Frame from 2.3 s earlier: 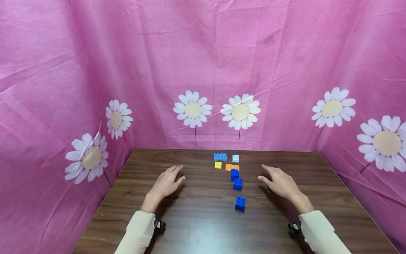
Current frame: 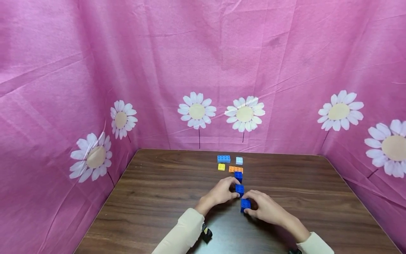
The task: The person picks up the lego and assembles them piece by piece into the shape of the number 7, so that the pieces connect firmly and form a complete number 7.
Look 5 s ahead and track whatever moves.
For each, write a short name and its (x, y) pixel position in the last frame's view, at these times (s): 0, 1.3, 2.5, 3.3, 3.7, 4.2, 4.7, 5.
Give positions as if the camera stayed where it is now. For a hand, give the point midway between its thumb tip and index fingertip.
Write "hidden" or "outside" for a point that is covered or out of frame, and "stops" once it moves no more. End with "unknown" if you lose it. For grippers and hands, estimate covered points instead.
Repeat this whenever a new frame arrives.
dark blue square brick: (240, 190) (232, 195) (229, 197) stops
dark blue square brick: (246, 205) (250, 199) (246, 189) (237, 183) (233, 182) (229, 183) stops
left hand: (245, 192) (237, 199) (235, 200) (232, 197) stops
right hand: (247, 208) (252, 202) (248, 192) (239, 185) (235, 185) (230, 186) (230, 189) (230, 189)

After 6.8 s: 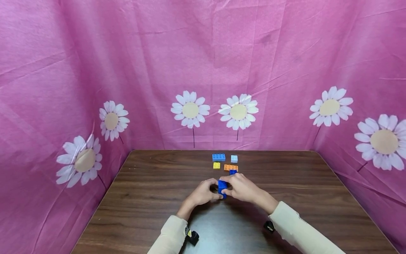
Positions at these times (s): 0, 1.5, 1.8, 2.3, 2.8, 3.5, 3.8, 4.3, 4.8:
left hand: (227, 195) (227, 195) (227, 195) (227, 195) (228, 193) (228, 188) stops
right hand: (224, 189) (225, 189) (225, 190) (226, 189) (243, 177) (237, 175) stops

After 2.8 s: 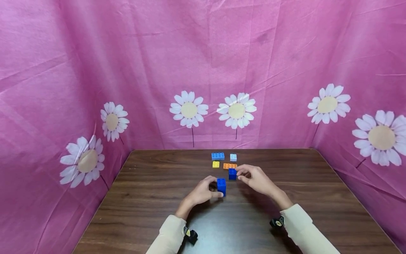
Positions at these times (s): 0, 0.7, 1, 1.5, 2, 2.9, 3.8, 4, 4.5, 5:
dark blue square brick: (232, 174) (232, 174) (231, 175) (233, 175) (233, 175) (234, 172) (230, 170) (228, 171) (225, 173) (223, 176)
right hand: (241, 175) (236, 173) (234, 176) (237, 176) (236, 176) (237, 172) (231, 173) (230, 173) (226, 175) (225, 177)

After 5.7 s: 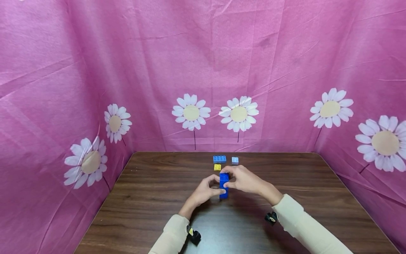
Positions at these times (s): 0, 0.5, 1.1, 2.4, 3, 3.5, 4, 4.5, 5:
right hand: (226, 182) (227, 182) (226, 182) (226, 182) (226, 183) (226, 182) (227, 183) (234, 179) (242, 170)

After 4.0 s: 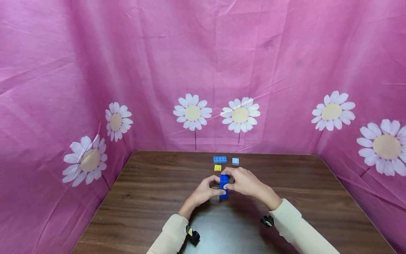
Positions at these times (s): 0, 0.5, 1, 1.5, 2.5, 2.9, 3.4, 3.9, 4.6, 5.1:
dark blue square brick: (224, 195) (224, 196) (225, 195) (228, 195) (229, 194) (230, 193) (231, 193) (233, 192) stops
dark blue square brick: (224, 189) (224, 189) (225, 188) (228, 188) (229, 188) (230, 188) (232, 187) (234, 186) stops
dark blue square brick: (225, 181) (224, 181) (225, 180) (229, 180) (229, 181) (231, 179) (233, 178) (234, 177) (236, 179) (237, 179)
left hand: (229, 190) (228, 190) (229, 189) (233, 188) (234, 181) (235, 180) (236, 180) (238, 180) (240, 176) (240, 176)
right hand: (227, 184) (235, 180) (243, 171) (238, 172) (240, 175) (242, 170) (240, 169) (241, 171) (240, 174) (240, 176)

